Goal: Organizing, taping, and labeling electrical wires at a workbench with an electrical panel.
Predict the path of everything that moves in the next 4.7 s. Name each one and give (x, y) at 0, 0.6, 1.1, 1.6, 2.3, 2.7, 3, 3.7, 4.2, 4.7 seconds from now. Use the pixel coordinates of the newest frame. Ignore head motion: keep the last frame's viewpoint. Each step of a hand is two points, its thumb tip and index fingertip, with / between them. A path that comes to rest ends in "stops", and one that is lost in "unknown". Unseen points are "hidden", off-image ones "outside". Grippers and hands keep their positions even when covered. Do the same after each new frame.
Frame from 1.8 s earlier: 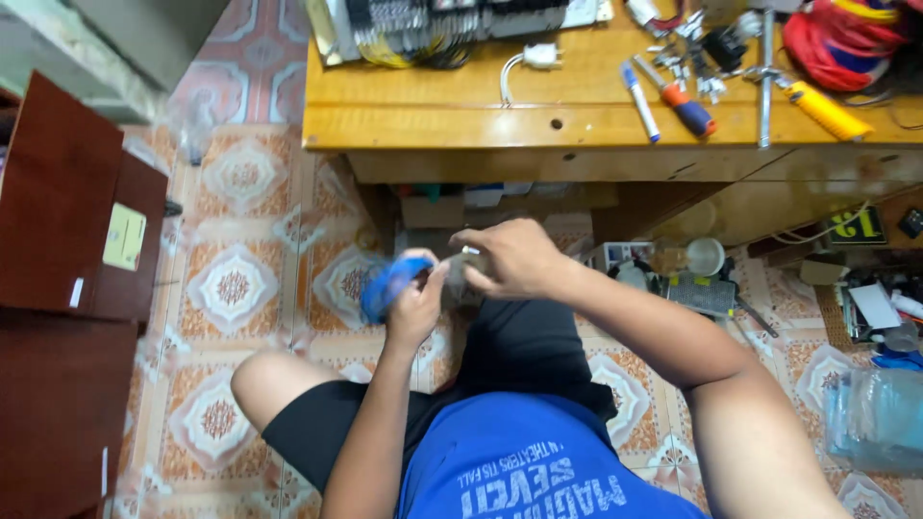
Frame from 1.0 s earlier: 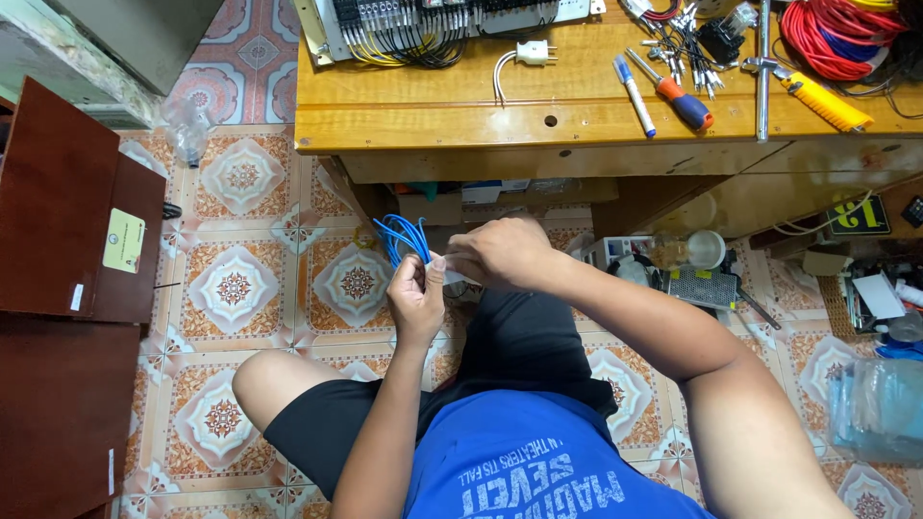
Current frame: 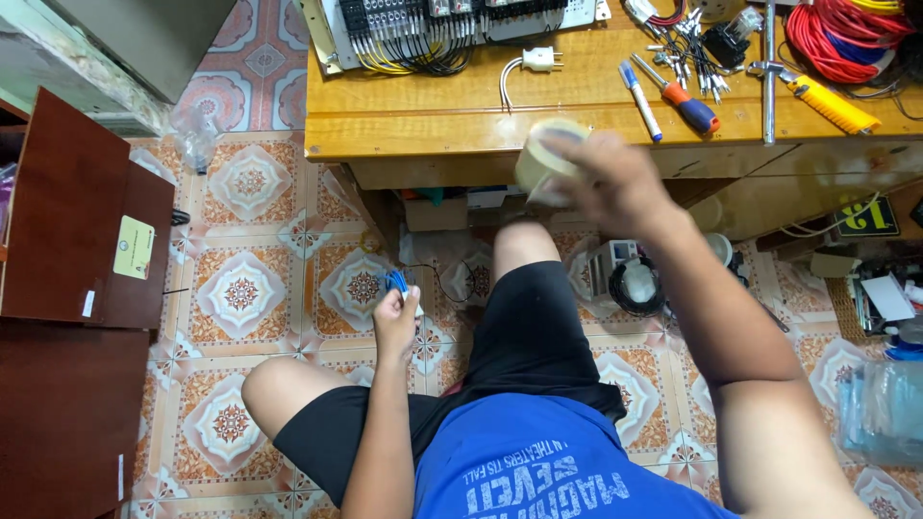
blue wire coil: (398, 287) (397, 299) (423, 282) (483, 276) (517, 266) (516, 249) (512, 250) (484, 236) (481, 227) (486, 234)
roll of masking tape: (552, 160) (613, 77) (599, 87) stops
left hand: (414, 289)/(417, 295) (416, 300)/(418, 306) (440, 305)/(441, 308) (486, 310)/(477, 311) (526, 275)/(516, 261) (503, 241)/(497, 222) (492, 232)/(496, 220) (416, 231)/(457, 243) (393, 241)/(440, 257) (429, 233)/(451, 248)
right hand: (555, 185)/(546, 141) (585, 78)/(615, 59) (522, 157)/(516, 153) (481, 299)/(482, 285) (531, 251)/(535, 253) (544, 193)/(541, 211) (515, 227)/(501, 185) (516, 186)/(502, 188) (528, 180)/(510, 203) (527, 197)/(529, 216)

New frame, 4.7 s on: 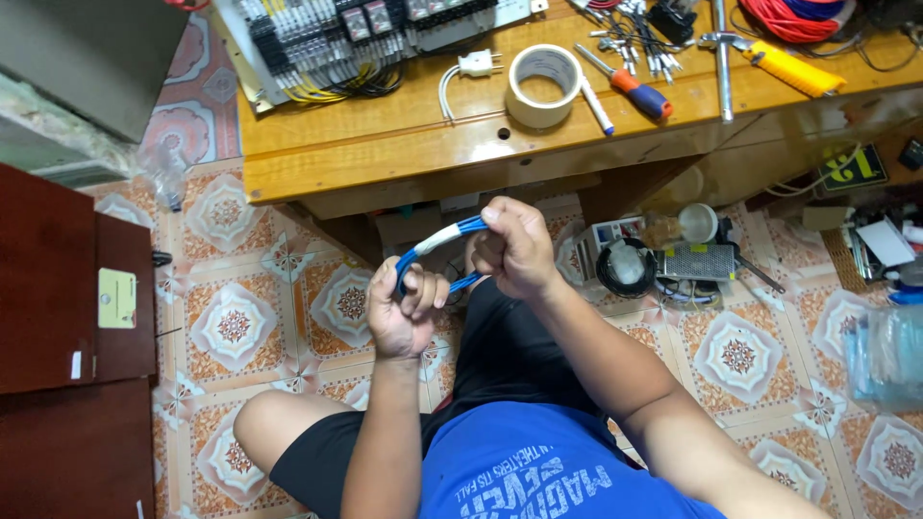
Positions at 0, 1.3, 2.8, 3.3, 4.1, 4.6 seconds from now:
blue wire coil: (446, 257) (430, 270) (436, 202) (421, 145) (429, 148) (427, 150)
white and blue marker pen: (596, 105) (614, 59) (598, 155) (462, 108) (465, 108) (460, 115)
translucent blue marker cap: hidden (597, 27) (385, 156) (388, 86) stops
left hand: (387, 264)/(412, 277) (398, 265)/(396, 261) (386, 158)/(390, 151) (385, 87)/(390, 86) (397, 90)/(400, 87) (393, 89)/(397, 89)
right hand: (484, 212)/(489, 231) (616, 83)/(625, 86) (570, 135)/(580, 134) (423, 98)/(424, 89) (433, 97)/(437, 91) (425, 102)/(434, 99)

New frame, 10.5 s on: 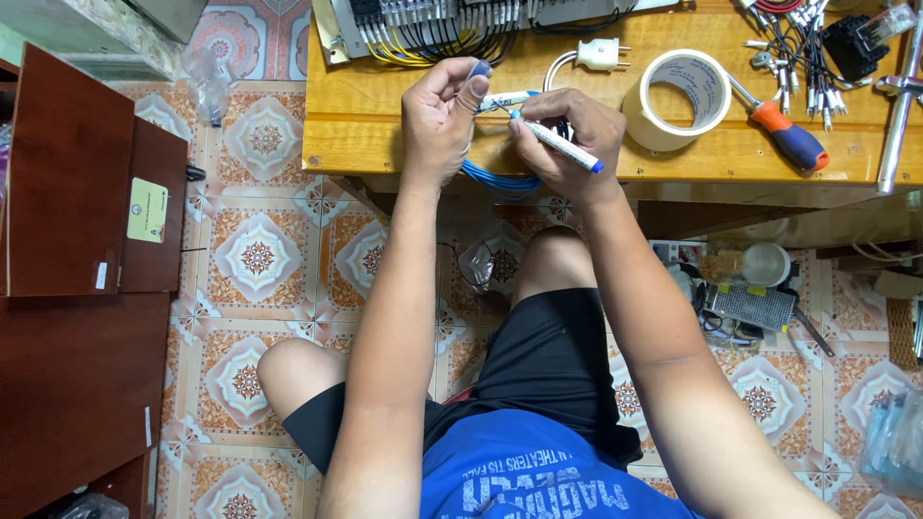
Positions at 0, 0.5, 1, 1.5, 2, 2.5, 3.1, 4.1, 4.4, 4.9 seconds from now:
blue wire coil: (503, 146) (505, 146) (520, 144) (524, 163) (527, 167) (527, 167) (523, 169) (521, 153) (526, 137) (598, 268)
white and blue marker pen: (560, 144) (559, 143) (592, 106) (620, 65) (585, 72) (568, 75) (555, 72) (782, 40) (765, 73) (761, 82)
translucent blue marker cap: (480, 71) (483, 70) (484, 63) (504, 75) (508, 81) (514, 82) (508, 86) (738, 5) (736, 52) (730, 57)
left hand: (485, 81)/(487, 67) (487, 80)/(488, 67) (489, 65)/(492, 56) (500, 74)/(516, 67) (510, 82)/(522, 69) (508, 86)/(520, 80) (506, 84)/(504, 92) (469, 78)/(481, 77) (471, 81)/(471, 69) (502, 221)/(503, 204)
right hand: (512, 119)/(527, 117) (511, 119)/(527, 120) (548, 82)/(560, 71) (611, 51)/(582, 55) (570, 63)/(566, 61) (550, 80)/(557, 66) (569, 59)/(579, 61) (792, 65)/(808, 68) (798, 79)/(813, 65) (590, 248)/(606, 204)

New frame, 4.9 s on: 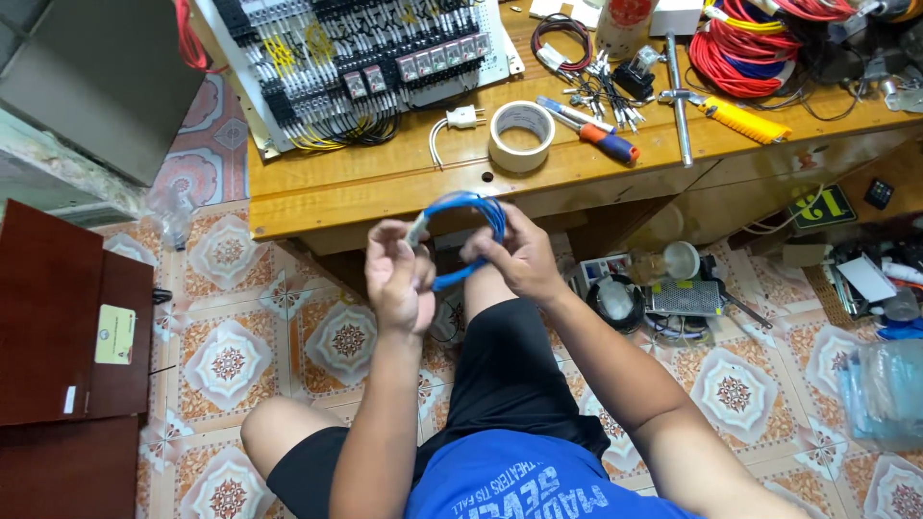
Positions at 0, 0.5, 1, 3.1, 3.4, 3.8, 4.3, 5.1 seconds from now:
blue wire coil: (457, 239) (469, 289) (491, 319) hidden outside hidden hidden hidden
left hand: (404, 239)/(403, 227) (402, 311)/(443, 305) (436, 313)/(463, 321) (364, 378)/(370, 374) (375, 364)/(379, 359) (405, 340)/(399, 311) (284, 415)/(354, 340) (279, 409)/(353, 346)
right hand: (471, 242)/(475, 209) (523, 250)/(505, 273) (520, 286)/(505, 298) unknown

